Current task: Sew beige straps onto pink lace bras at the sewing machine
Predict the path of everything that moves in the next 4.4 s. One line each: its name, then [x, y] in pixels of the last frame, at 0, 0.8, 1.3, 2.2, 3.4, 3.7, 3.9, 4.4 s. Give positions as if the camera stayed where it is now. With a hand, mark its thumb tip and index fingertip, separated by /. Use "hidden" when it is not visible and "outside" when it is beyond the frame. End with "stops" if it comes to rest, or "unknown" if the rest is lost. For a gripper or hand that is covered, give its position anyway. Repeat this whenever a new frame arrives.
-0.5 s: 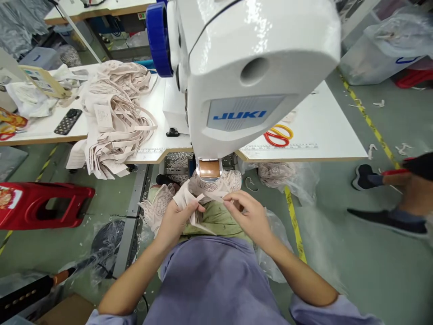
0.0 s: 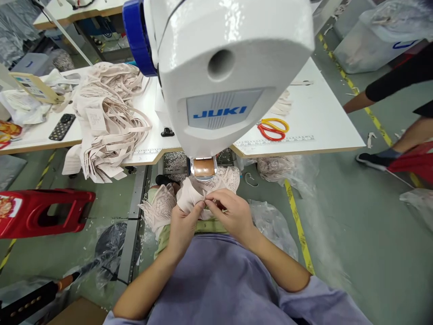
pink lace bra: [193, 197] [197, 200] [194, 196] [199, 194] [184, 173] [187, 173] stops
left hand: [204, 201]/[205, 194] [209, 205]/[207, 209] [204, 203]/[205, 201] [210, 200]/[203, 206] [196, 194]/[199, 178] [197, 192]/[202, 173] stops
right hand: [209, 201]/[206, 200] [211, 206]/[212, 208] [219, 200]/[216, 198] [212, 201]/[211, 205] [213, 167]/[217, 172] [210, 167]/[204, 164] [215, 164]/[210, 166] [223, 169]/[209, 168]

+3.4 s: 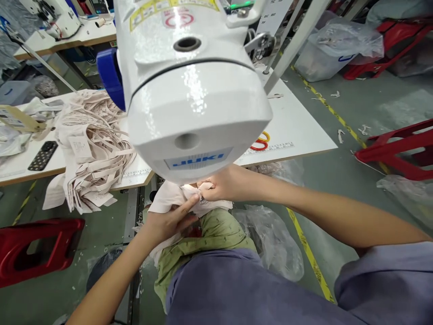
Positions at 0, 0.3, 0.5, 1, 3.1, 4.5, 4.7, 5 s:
pink lace bra: [177, 198] [180, 197] [182, 197] [181, 198] [180, 202] [207, 243] [201, 237] [195, 219]
left hand: [192, 217]/[193, 199] [192, 215]/[195, 195] [195, 213]/[199, 191] [193, 216]/[196, 193] [194, 207]/[191, 184] [205, 226]/[206, 242] [199, 216]/[202, 233] [196, 221]/[200, 232]
right hand: [205, 190]/[210, 195] [202, 190]/[196, 187] [206, 186]/[202, 188] [215, 190]/[202, 191] [193, 160]/[189, 152] [210, 228]/[214, 235] [205, 219]/[201, 217] [202, 222]/[200, 213]

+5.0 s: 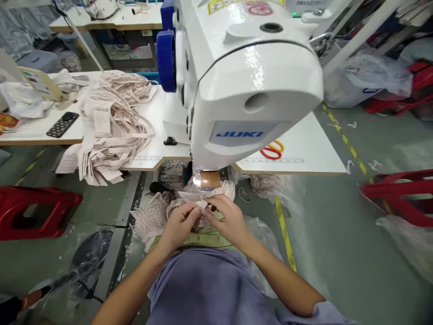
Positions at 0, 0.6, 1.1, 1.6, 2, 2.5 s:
pink lace bra: [200, 206] [201, 209] [198, 208] [197, 211] [193, 213] [188, 214]
red and yellow scissors: [272, 150] [272, 150] [265, 184] [217, 218] [227, 226] [212, 223]
left hand: [202, 207]/[202, 218] [200, 203]/[195, 215] [195, 199]/[196, 209] [193, 201]/[197, 213] [189, 203]/[186, 215] [188, 201]/[188, 213]
right hand: [206, 210]/[205, 202] [247, 169]/[240, 165] [264, 186]/[263, 176] [224, 226]/[218, 213] [232, 230]/[226, 217] [216, 227]/[211, 213]

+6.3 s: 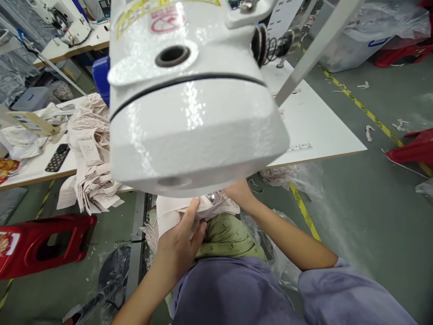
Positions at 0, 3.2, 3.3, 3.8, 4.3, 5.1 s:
pink lace bra: [184, 208] [164, 239] [163, 239] [161, 230] stops
pink lace bra: [211, 206] [211, 206] [206, 211] [201, 266] [255, 242] [234, 245]
left hand: [199, 224]/[194, 198] [156, 238]/[151, 234] [150, 243]/[146, 241] [193, 248]/[194, 250] [219, 214]/[221, 218] [228, 233]/[229, 217]
right hand: [208, 167]/[208, 164] [247, 207]/[248, 198] [229, 215]/[227, 206] [202, 279]/[205, 278] [254, 154]/[251, 156] [252, 171]/[246, 181]

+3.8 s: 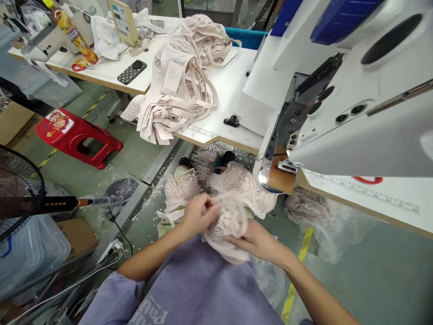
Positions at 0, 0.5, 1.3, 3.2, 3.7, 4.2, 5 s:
pink lace bra: [227, 226] [279, 238] [271, 227] [257, 208] [263, 206] [265, 204] [265, 198]
beige strap: hidden hidden [381, 237] [288, 176] hidden hidden [294, 174]
left hand: [225, 209]/[220, 212] [277, 199]/[267, 204] [299, 219]/[302, 207] [288, 189]/[302, 185] [295, 178]/[300, 177] [294, 178]/[298, 177] [279, 178]/[286, 177]
right hand: [225, 235]/[224, 236] [371, 169]/[358, 169] [423, 179]/[378, 185] [305, 151]/[301, 154] unknown

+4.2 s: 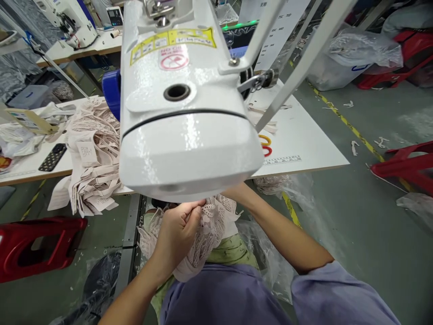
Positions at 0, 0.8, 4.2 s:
left hand: [198, 208]/[205, 202] [190, 214]/[198, 207] [181, 203]/[176, 205]
right hand: [200, 176]/[205, 181] [200, 175]/[196, 172] [201, 173]/[197, 173]

